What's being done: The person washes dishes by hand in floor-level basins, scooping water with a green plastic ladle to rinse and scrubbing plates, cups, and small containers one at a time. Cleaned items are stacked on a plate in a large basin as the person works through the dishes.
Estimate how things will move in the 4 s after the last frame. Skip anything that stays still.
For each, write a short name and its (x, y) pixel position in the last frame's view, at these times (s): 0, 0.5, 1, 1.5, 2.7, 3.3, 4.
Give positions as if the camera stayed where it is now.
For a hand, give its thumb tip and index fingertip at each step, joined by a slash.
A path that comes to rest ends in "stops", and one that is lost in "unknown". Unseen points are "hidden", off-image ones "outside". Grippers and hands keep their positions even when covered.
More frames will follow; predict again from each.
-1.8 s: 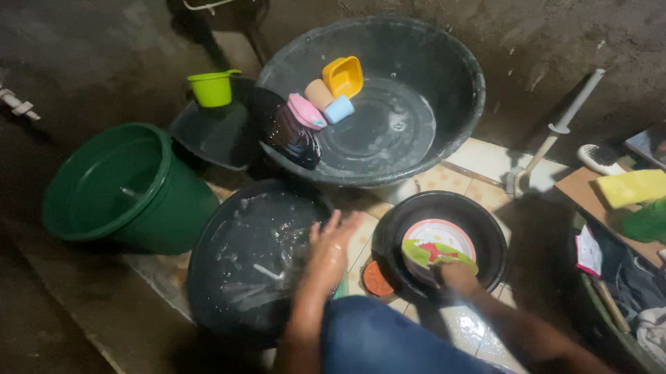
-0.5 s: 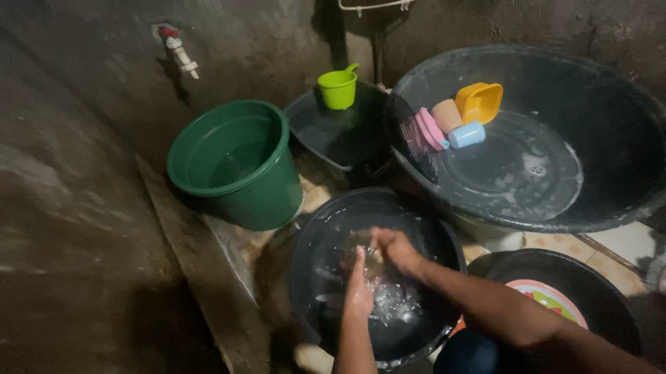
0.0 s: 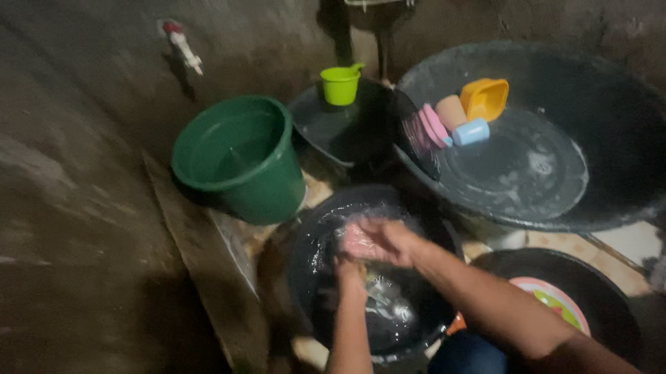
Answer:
clear glass bowl: (359, 255) (369, 235) (500, 261) (530, 340) (532, 321) stops
bunch of spoons: (352, 280) (352, 280) (352, 280) (352, 280) (373, 276) (355, 271) (342, 267)
left hand: (347, 243)/(346, 246) (373, 239)/(374, 239) (491, 243)/(508, 232) (443, 277)/(457, 259) (352, 254)/(358, 253) (358, 248)/(362, 250) (326, 241)/(339, 243)
right hand: (373, 219)/(359, 223) (387, 220)/(375, 212) (513, 268)/(509, 276) (522, 344)/(524, 345) (388, 231)/(389, 227) (365, 210)/(364, 213) (363, 229)/(360, 227)

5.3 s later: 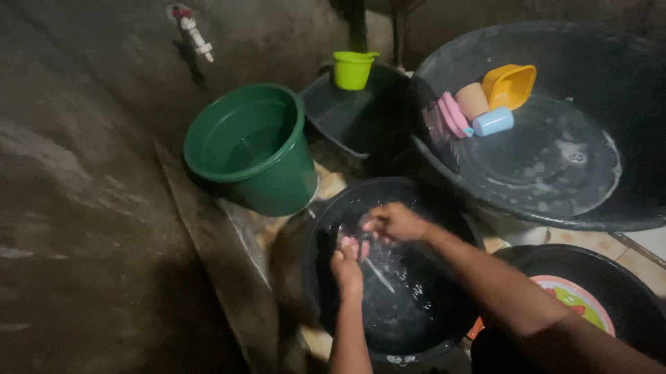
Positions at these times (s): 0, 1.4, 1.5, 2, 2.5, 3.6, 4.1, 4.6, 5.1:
bunch of spoons: (364, 255) (361, 260) (351, 277) (367, 261) (466, 198) (577, 292) stops
light blue cup: (493, 123) (493, 123) (493, 123) (493, 123) (493, 123) (493, 123) (504, 118) (512, 113) (489, 153)
beige cup: (472, 101) (472, 101) (472, 101) (472, 101) (472, 101) (472, 101) (472, 101) (484, 92) (515, 113)
left hand: (344, 240)/(358, 243) (363, 248)/(372, 259) (347, 260)/(349, 270) (361, 242)/(371, 247) (461, 215)/(459, 208) (544, 193)/(577, 159) (487, 140)/(490, 101) (490, 129)/(496, 91) (462, 155)/(462, 123)
right hand: (371, 230)/(368, 228) (362, 218)/(360, 225) (364, 234)/(373, 238) (357, 217)/(367, 228) (453, 214)/(448, 193) outside (495, 122)/(504, 116) (474, 110)/(474, 96) (513, 125)/(520, 132)

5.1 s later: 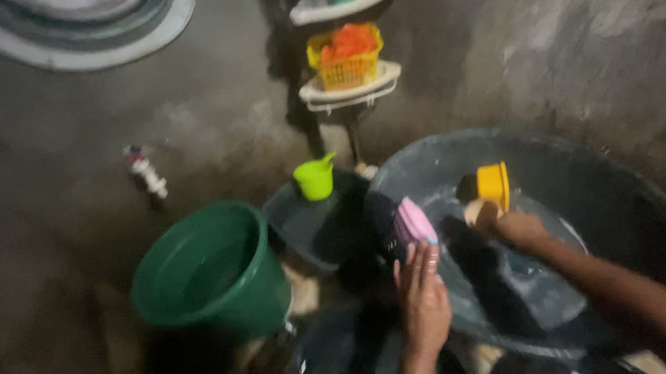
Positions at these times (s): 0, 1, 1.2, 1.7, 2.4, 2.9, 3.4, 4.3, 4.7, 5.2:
light blue cup: (463, 266) outside outside outside outside outside outside outside outside outside
beige cup: (481, 214) outside outside outside outside outside outside outside outside outside
left hand: (435, 279)/(429, 246) outside outside/(328, 373) outside/(320, 370) outside (334, 368)/outside (333, 372)/(346, 367) outside/(312, 368) outside outside/(267, 368)
right hand: (481, 224)/(490, 229) outside outside outside (376, 350)/(386, 361) outside (378, 329)/(366, 337) outside outside (371, 342)/(356, 359)

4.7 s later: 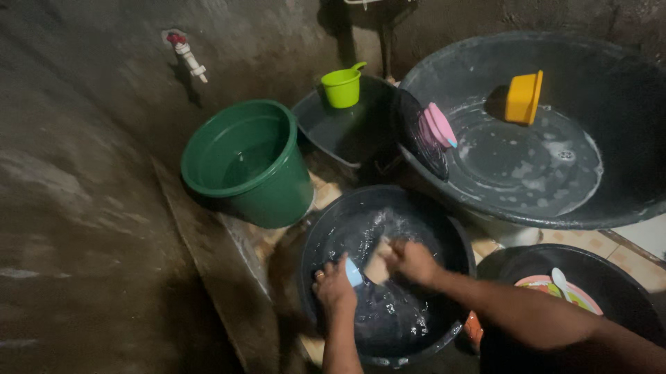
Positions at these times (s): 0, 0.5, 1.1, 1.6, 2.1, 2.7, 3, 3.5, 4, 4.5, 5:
light blue cup: (351, 273) (328, 242) (338, 233) (495, 227) (556, 351) hidden hidden hidden hidden hidden hidden
beige cup: (380, 264) (386, 244) (384, 245) (542, 245) hidden hidden hidden hidden (585, 350) stops
pink lid with blue tabs: (440, 126) (440, 126) (440, 126) (440, 126) (440, 126) (440, 126) (457, 130) (365, 239) (365, 268) (369, 261) (354, 266)
left hand: (354, 290)/(344, 252) (337, 239)/(301, 233) (338, 235)/(304, 226) (479, 268)/(457, 218) (513, 264)/(548, 245) (431, 180)/(424, 146) (395, 202)/(383, 172) (341, 242)/(365, 238) (346, 255)/(360, 248) (338, 256)/(360, 250) (323, 256)/(338, 258)
right hand: (383, 263)/(386, 259) (388, 224)/(374, 237) (367, 267)/(373, 217) (484, 260)/(495, 229) (566, 342)/(558, 336) (453, 148)/(462, 123) (443, 145)/(447, 136) (372, 263)/(375, 250) (380, 230)/(368, 237) (355, 292)/(362, 282) (412, 223)/(414, 226)

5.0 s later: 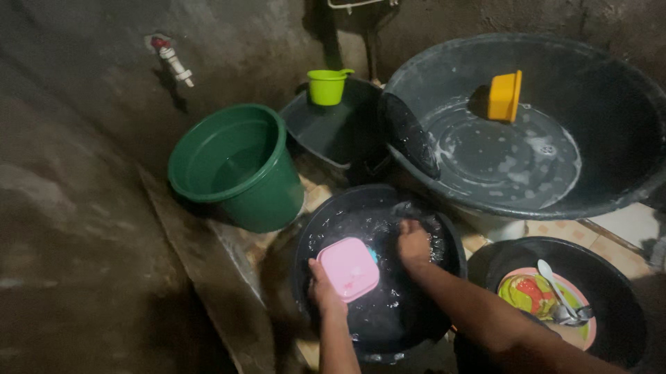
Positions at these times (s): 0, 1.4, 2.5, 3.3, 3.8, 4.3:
pink lid with blue tabs: (348, 269) (354, 272) (349, 262) (428, 207) (533, 298) (519, 283)
left hand: (316, 260)/(330, 261) (336, 275)/(319, 255) (319, 258)/(331, 254) (407, 174)/(409, 174) (539, 251)/(551, 224) (409, 193)/(405, 166)
right hand: (403, 223)/(406, 226) (378, 234)/(360, 247) (389, 228)/(383, 234) (429, 214)/(418, 175) (526, 321)/(526, 299) (453, 193)/(456, 195)

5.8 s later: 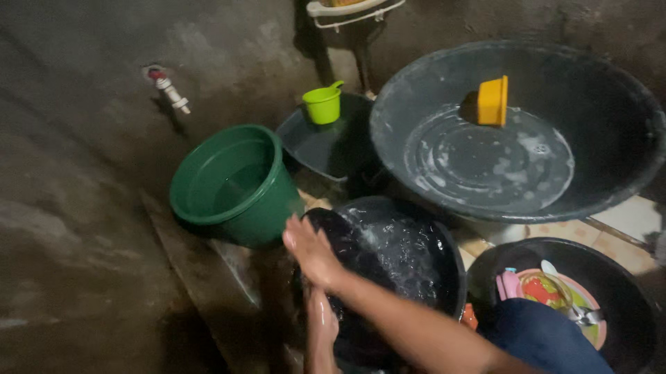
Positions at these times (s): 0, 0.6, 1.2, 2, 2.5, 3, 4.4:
black round plate: (338, 260) (350, 272) (357, 237) (325, 245) (339, 258) (400, 203) hidden
yellow square container: (492, 101) (492, 101) (492, 101) (492, 101) (492, 101) (492, 101) (506, 99)
left hand: (313, 270)/(317, 261) (318, 265)/(319, 263) (311, 266)/(308, 271) (338, 274)/(313, 249) (325, 259)/(313, 256) (397, 196)/(385, 181) (494, 176)/(479, 149)
right hand: (295, 233)/(297, 220) (360, 223)/(342, 219) (402, 245)/(405, 240) (323, 216)/(307, 218) (388, 229)/(373, 230) (436, 194)/(428, 177) (518, 122)/(531, 108)

